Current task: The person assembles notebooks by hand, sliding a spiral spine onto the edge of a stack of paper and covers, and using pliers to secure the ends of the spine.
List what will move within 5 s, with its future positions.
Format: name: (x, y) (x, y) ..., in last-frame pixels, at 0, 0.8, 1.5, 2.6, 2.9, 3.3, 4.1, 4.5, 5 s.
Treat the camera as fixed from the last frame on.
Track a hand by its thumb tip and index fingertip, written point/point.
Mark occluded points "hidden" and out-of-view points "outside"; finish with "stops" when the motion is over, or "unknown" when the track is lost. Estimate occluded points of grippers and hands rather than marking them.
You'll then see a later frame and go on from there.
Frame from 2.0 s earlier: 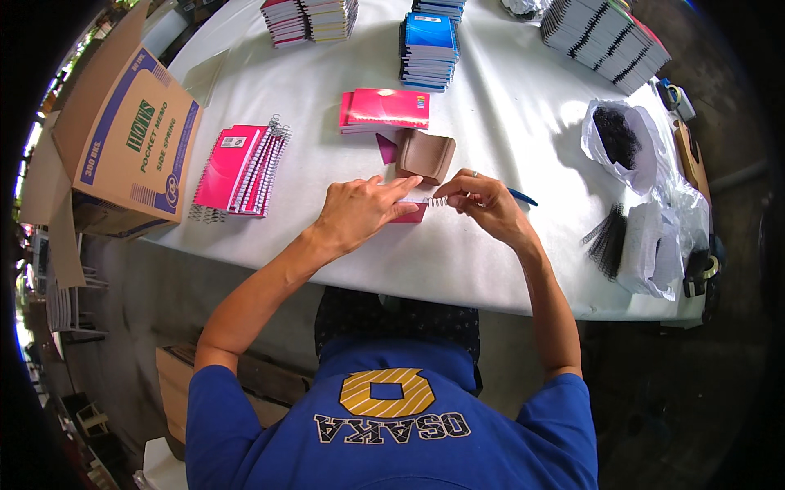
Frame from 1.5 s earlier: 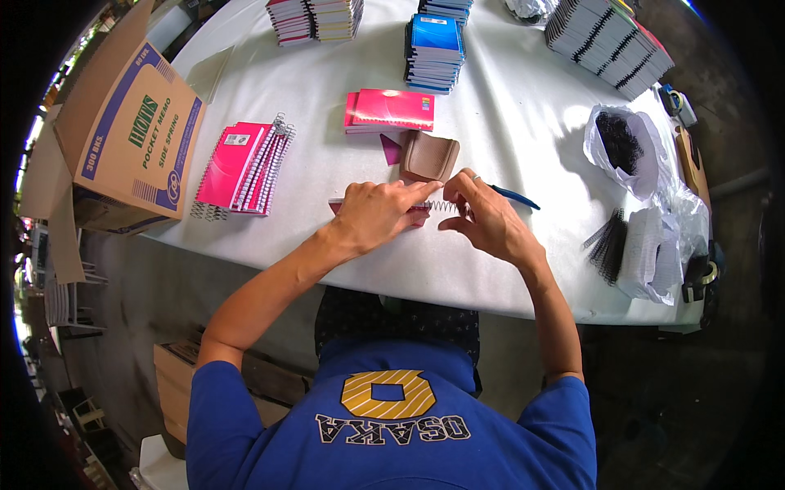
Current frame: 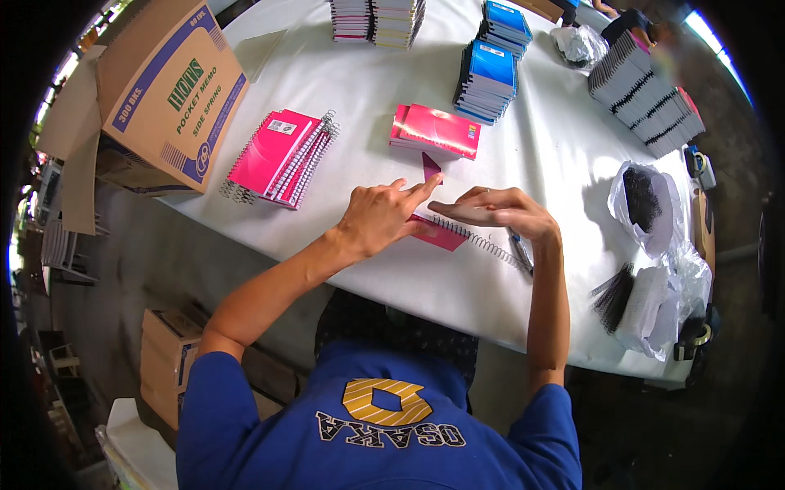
pink notebook: (429, 230) (424, 224) (427, 221) (434, 204) (428, 200) (414, 194) (272, 146) stops
pink notebook: (440, 129) (440, 129) (440, 129) (440, 129) (440, 129) (440, 129) (442, 126) (449, 120) (472, 202)
black spiral coil: (472, 239) (440, 223) (431, 211) (441, 200) (435, 198) (427, 192) hidden hidden hidden
brown rubber pad: (469, 214) (448, 197) (470, 185) (477, 191) stops
blue-handled pliers: (521, 249) (521, 249) (521, 249) (451, 250) (444, 246) (430, 255) (534, 244) stops
left hand: (422, 234)/(436, 173) (415, 224)/(397, 147) (407, 210)/(417, 186) (429, 221)/(436, 183) (423, 222)/(429, 182) (414, 218)/(421, 178) (281, 172)/(275, 126) (394, 148)/(366, 119) (447, 182)/(471, 147)
right hand: (482, 224)/(460, 215) (468, 204)/(439, 198) (474, 220)/(480, 183) (444, 259)/(456, 230) (436, 257)/(447, 228) (444, 235)/(421, 255) (480, 138)/(491, 149) (476, 152)/(476, 160) (600, 245)/(609, 252)

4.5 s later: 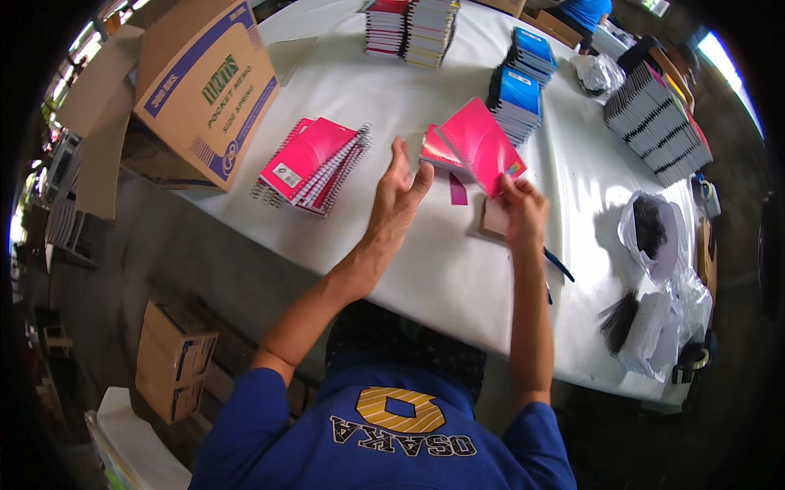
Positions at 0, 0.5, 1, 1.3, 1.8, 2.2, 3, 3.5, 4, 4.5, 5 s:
pink notebook: (482, 146) (493, 223) (450, 242) (451, 238) (448, 236) (448, 238) (445, 236) (439, 236) (433, 246) (445, 247) (451, 245)
black spiral coil: hidden hidden hidden hidden (478, 262) (503, 248) (494, 245) (504, 265) (495, 282) (497, 265) (490, 257)
brown rubber pad: (495, 218) (495, 218) (495, 218) (495, 218) (495, 218) (495, 218) (495, 218) (498, 216) (497, 211) (482, 237) (493, 239)
left hand: (433, 169)/(402, 137) (480, 205)/(504, 173) (458, 243)/(479, 210) (463, 245)/(480, 213) (465, 245)/(479, 213) (464, 250)/(479, 219) (470, 252)/(491, 223) (465, 266)/(477, 248) (461, 284)/(490, 255) (450, 249)/(474, 202) (450, 254)/(461, 208)
right hand: (502, 177)/(501, 184) (610, 270)/(618, 277) (635, 291)/(637, 289) (626, 269)/(627, 260) (481, 272)/(480, 234) (494, 250)/(488, 232) (493, 248)/(496, 238) (492, 239)/(506, 206) (518, 243)/(506, 214) (506, 252)/(483, 234) (504, 247)/(476, 227)

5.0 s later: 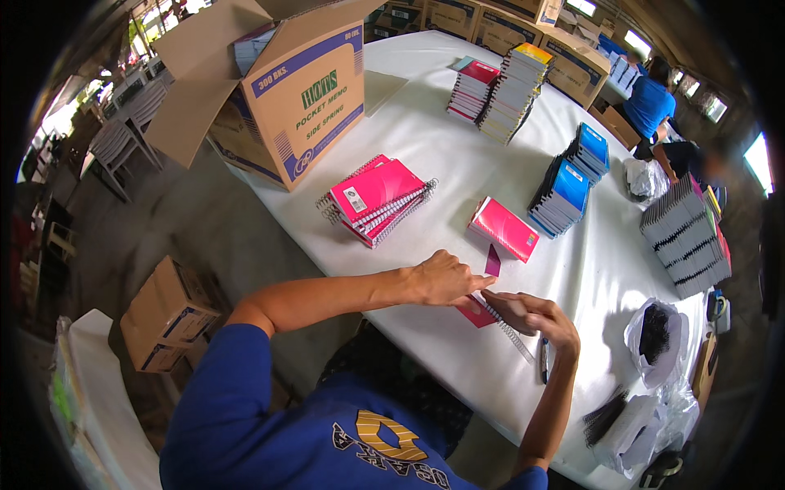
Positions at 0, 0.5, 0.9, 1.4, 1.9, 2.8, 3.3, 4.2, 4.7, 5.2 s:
pink notebook: (473, 306) (473, 302) (474, 298) (476, 298) (474, 299) (485, 303) (497, 292) (473, 249) (353, 192) (373, 185)
black spiral coil: (504, 326) (503, 318) (495, 308) (492, 307) (484, 300) (497, 293) (503, 292) (486, 236) (330, 178) hidden
brown rubber pad: (510, 311) (515, 305) (507, 293) (507, 293) (486, 287) (511, 282) stops
blue-handled pliers: (546, 355) (546, 355) (546, 355) (546, 355) (546, 355) (555, 345) (494, 333) (519, 337) (529, 339) (529, 339)
left hand: (469, 315)/(490, 277) (470, 306)/(491, 262) (471, 295)/(499, 242) (468, 292)/(476, 229) (465, 290)/(471, 227) (476, 297)/(486, 272) (486, 308)/(504, 273) (432, 232)/(473, 208) (365, 168)/(371, 157) (373, 156)/(381, 124)
right hand: (519, 319)/(499, 296) (516, 313)/(494, 288) (509, 302)/(494, 285) (520, 296)/(498, 279) (500, 283)/(491, 276) (551, 352)/(569, 339) (485, 349)/(501, 322) (499, 303)/(516, 269) (394, 208)/(398, 194) (505, 224)/(528, 222)

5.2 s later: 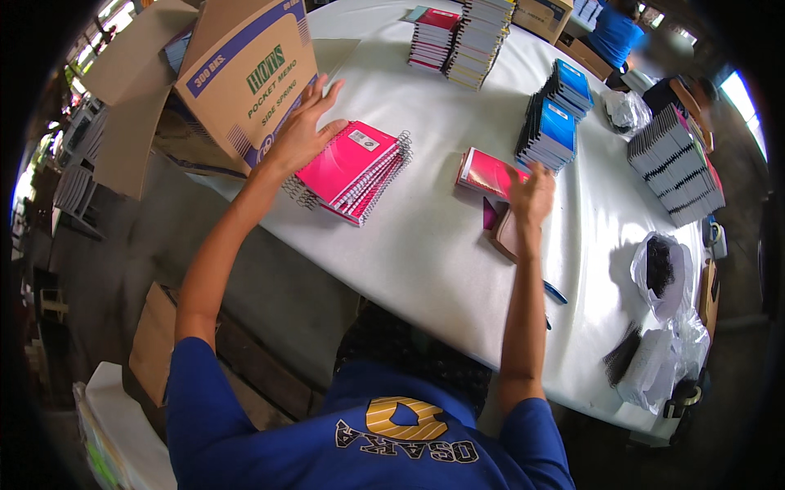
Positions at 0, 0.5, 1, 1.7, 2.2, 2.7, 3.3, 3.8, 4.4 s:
pink notebook: (495, 174) (515, 169) (486, 272) (488, 280) (486, 276) (486, 277) (484, 275) (482, 272) (475, 272)
black spiral coil: hidden hidden hidden hidden hidden (550, 296) (531, 289) (523, 285) (517, 300)
left hand: (338, 128)/(340, 91) (477, 224)/(459, 166) (455, 267)/(491, 245) (499, 292)/(520, 242) (490, 281)/(515, 255) (493, 282)/(515, 252) (492, 282)/(519, 254) (496, 283)/(526, 252) (486, 303)/(512, 274)
right hand: (492, 173)/(515, 167) (535, 178)/(536, 184) (498, 291)/(521, 266) (487, 287)/(495, 276) (631, 324)/(632, 323) (541, 293)/(543, 281) (520, 284)/(519, 276) (522, 289)/(528, 275) (513, 253)/(519, 235)

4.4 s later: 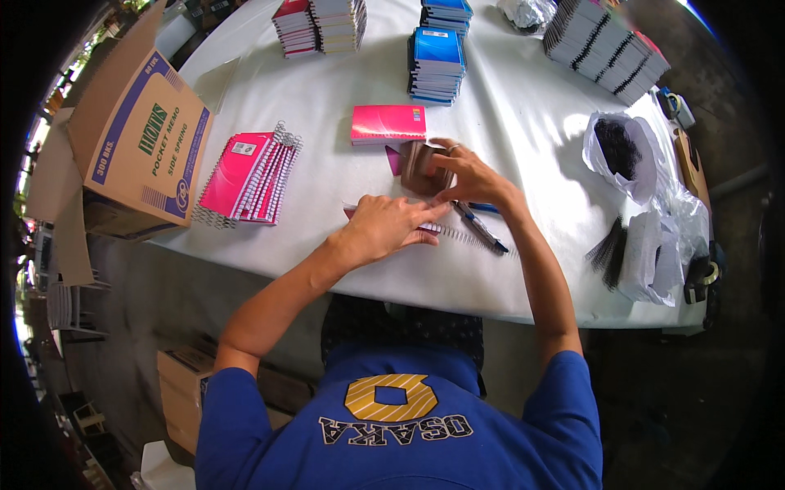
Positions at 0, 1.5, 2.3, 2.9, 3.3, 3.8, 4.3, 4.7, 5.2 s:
pink notebook: (395, 223) (393, 201) (397, 205) (403, 198) (399, 180) (389, 177) (250, 137) (234, 173) (234, 173)
pink notebook: (388, 122) (388, 122) (388, 122) (388, 122) (388, 122) (388, 122) (388, 122) (394, 121) (377, 137)
black spiral coil: (456, 234) (425, 193) (397, 198) (403, 183) (406, 179) (394, 177) (256, 135) hidden hidden
brown rubber pad: (427, 169) (430, 174) (406, 182) (460, 156) stops
blue-handled pliers: (478, 220) (478, 220) (478, 220) (473, 217) (422, 226) (401, 224) (462, 206) (468, 214) (468, 214)
left hand: (424, 250)/(441, 210) (387, 200)/(356, 139) (383, 202)/(353, 146) (387, 199)/(392, 176) (375, 205)/(387, 158) (362, 202)/(379, 154) (244, 173)/(233, 125) (249, 195)/(234, 146) (372, 150)/(344, 94)
right hand: (437, 188)/(435, 168) (444, 173)/(420, 176) (409, 175)/(408, 183) (478, 234)/(484, 208) (425, 250)/(422, 211) (415, 242)/(411, 210) (470, 218)/(467, 199) (416, 122)/(439, 125) (395, 117)/(386, 108)

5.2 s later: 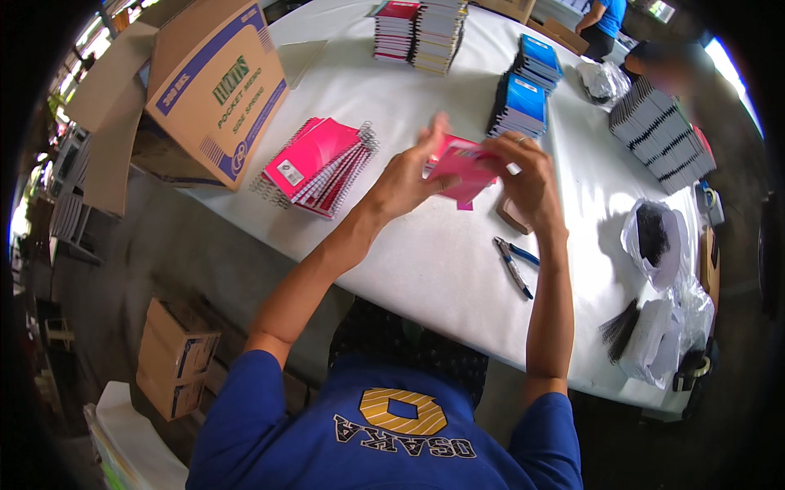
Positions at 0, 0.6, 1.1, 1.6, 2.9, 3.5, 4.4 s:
pink notebook: (464, 170) (455, 245) (454, 245) stops
black spiral coil: hidden hidden hidden (590, 264) (508, 255) (506, 257) (498, 251)
left hand: (457, 181)/(446, 119) (472, 268)/(499, 211) (473, 255)/(492, 232) (468, 250)/(487, 221) (475, 255)/(490, 226) (475, 257)/(489, 224) (481, 254)/(490, 228)
right hand: (488, 159)/(483, 148) (467, 259)/(468, 246) (626, 299)/(628, 300) (585, 257)/(582, 244) (500, 240)/(494, 241) (495, 261)/(490, 248) (492, 245)/(496, 243)

